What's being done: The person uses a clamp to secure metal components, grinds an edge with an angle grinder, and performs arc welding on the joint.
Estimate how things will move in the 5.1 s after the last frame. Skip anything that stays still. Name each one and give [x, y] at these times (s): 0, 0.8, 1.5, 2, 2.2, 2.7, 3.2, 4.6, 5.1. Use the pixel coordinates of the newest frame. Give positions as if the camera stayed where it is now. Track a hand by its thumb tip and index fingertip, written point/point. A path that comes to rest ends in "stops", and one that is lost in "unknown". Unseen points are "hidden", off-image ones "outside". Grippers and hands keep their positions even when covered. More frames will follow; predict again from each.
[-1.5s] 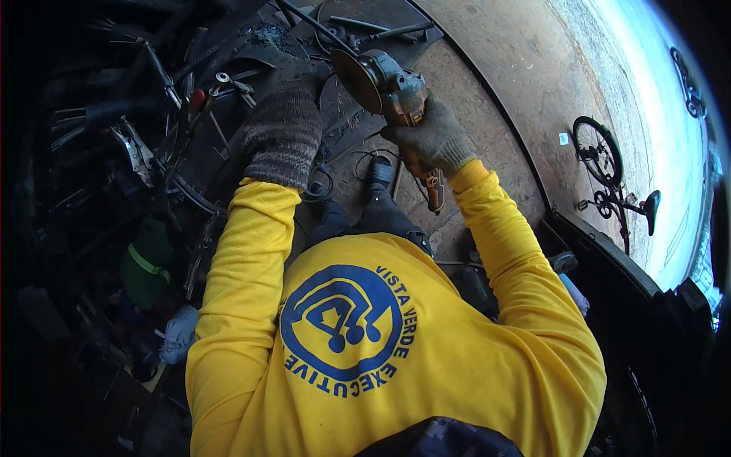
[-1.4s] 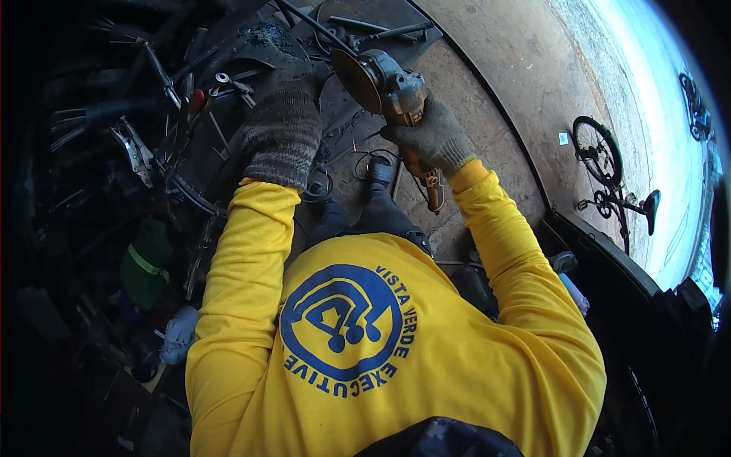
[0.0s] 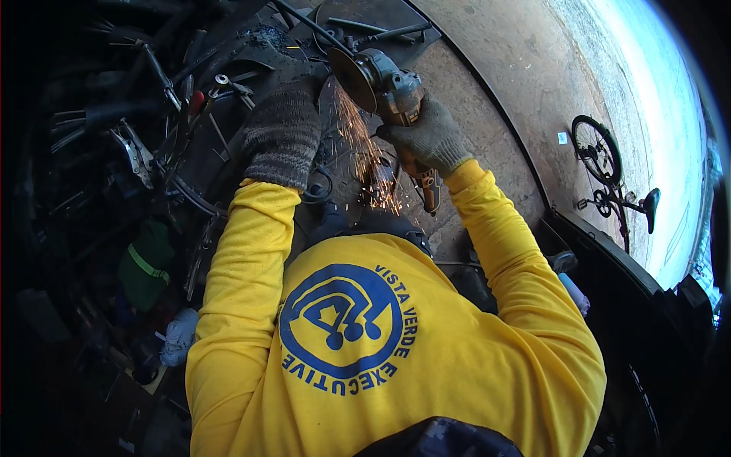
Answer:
orange and grey angle grinder: [400, 113] [399, 111] [407, 111] [400, 108] [399, 108] [402, 113] [400, 112] [401, 123] [416, 125]
right hand: [383, 132]/[401, 99] [380, 130]/[400, 94] [384, 128]/[403, 91] [381, 126]/[398, 91] [379, 124]/[397, 89] [384, 132]/[401, 96] [383, 130]/[400, 95] [388, 143]/[405, 113] [397, 150]/[416, 116]

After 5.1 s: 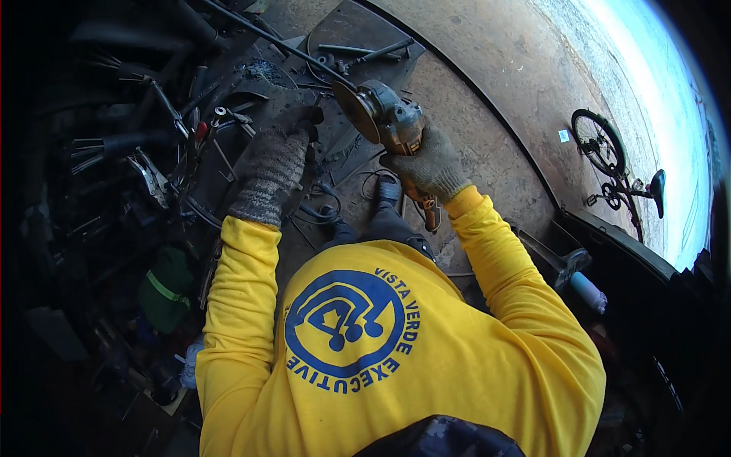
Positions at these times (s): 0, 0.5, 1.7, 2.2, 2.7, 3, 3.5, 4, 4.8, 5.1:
orange and grey angle grinder: [402, 137] [393, 136] [391, 135] [390, 133] [392, 132] [397, 129] [418, 138] [412, 131] [412, 131] [407, 135]
thin curved metal rod: hidden hidden [310, 132] [316, 118] [320, 119] stops
left hand: [308, 127]/[312, 116] [318, 137]/[298, 141] [297, 131]/[290, 122] [312, 132]/[310, 120] [308, 130]/[305, 117] [312, 136]/[310, 118] [317, 130]/[323, 113] [317, 126]/[320, 109] [317, 129]/[320, 116] [319, 133]/[325, 119]
right hand: [386, 162]/[402, 128] [376, 162]/[400, 119] [380, 162]/[403, 123] [375, 160]/[400, 119] [377, 160]/[403, 118] [383, 157]/[408, 113] [402, 165]/[422, 125] [397, 158]/[422, 115] [392, 157]/[419, 116] [391, 161]/[415, 118]

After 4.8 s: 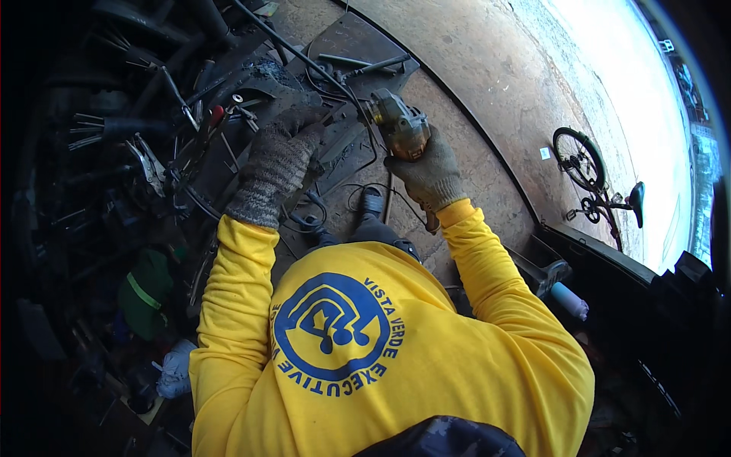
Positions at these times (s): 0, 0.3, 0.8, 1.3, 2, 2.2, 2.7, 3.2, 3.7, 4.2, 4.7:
orange and grey angle grinder: [408, 138] [402, 142] [405, 142] [414, 149] [412, 144] [412, 143] [412, 144] [427, 142] [429, 143] [419, 141] [405, 146]
thin curved metal rod: [327, 118] [330, 119] [327, 126] [334, 124] [323, 186] [323, 184] [316, 189] [312, 205] [312, 222] [344, 243] hidden
left hand: [321, 130]/[324, 118] [323, 133]/[329, 121] [319, 135]/[322, 122] [314, 134]/[326, 114] [346, 126]/[350, 114] [341, 125]/[348, 115] [330, 133]/[348, 119] [321, 163]/[337, 137] [326, 177]/[342, 146] [388, 209]/[388, 190] [375, 218]/[374, 205]
right hand: [389, 162]/[414, 126] [387, 166]/[410, 126] [393, 167]/[413, 125] [401, 175]/[415, 138] [393, 168]/[418, 130] [390, 168]/[416, 131] [390, 166]/[416, 136] [402, 156]/[421, 128] [403, 154]/[421, 127] [430, 114]/[416, 106] [424, 125]/[402, 114]

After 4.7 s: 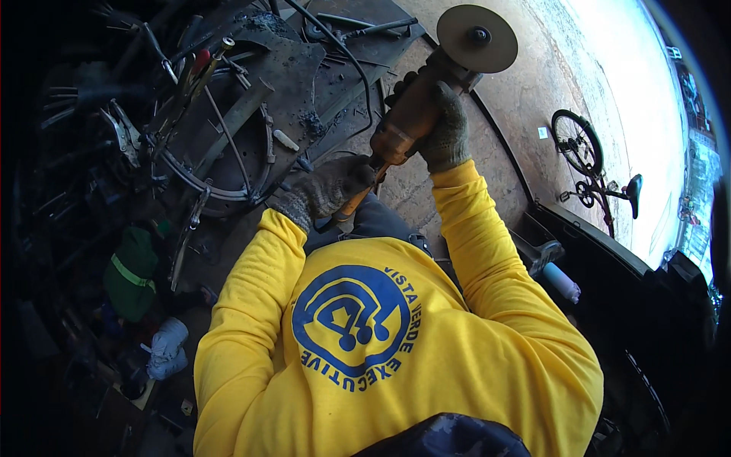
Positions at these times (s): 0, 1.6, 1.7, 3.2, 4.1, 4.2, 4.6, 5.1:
thin curved metal rod: hidden hidden hidden [176, 197] [194, 191] [194, 193] [196, 191] [201, 187]
left hand: [380, 186]/[377, 172] [274, 310]/[277, 310] [271, 309]/[275, 307] [159, 194]/[155, 175] [186, 194]/[193, 187] [183, 197]/[192, 190] [185, 193]/[196, 186] [189, 192]/[201, 183]
right hand: [442, 88]/[416, 75] [305, 80]/[318, 72] [310, 78]/[324, 70] [248, 230]/[249, 225] [250, 197]/[240, 200] stops

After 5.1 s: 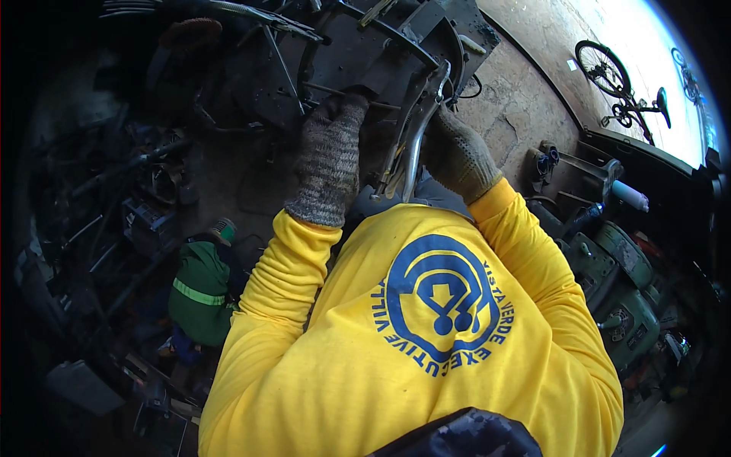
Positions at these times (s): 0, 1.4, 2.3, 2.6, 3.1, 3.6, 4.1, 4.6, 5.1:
thin curved metal rod: [365, 102] [367, 82] [368, 81] [377, 82] [386, 82] [375, 103] [405, 109] stops
left hand: [364, 100]/[361, 99] [380, 84]/[375, 88] [399, 98]/[397, 94] [404, 97]/[406, 94] [407, 101]/[406, 98] [384, 116]/[373, 103] [366, 111]/[361, 103] [366, 119]/[355, 106] [365, 116]/[355, 105]
right hand: [441, 103]/[421, 108] [451, 105]/[427, 104] [451, 107]/[428, 107] [455, 122]/[437, 114] [456, 134]/[452, 122] [442, 105]/[424, 106] [428, 106]/[408, 108] stops

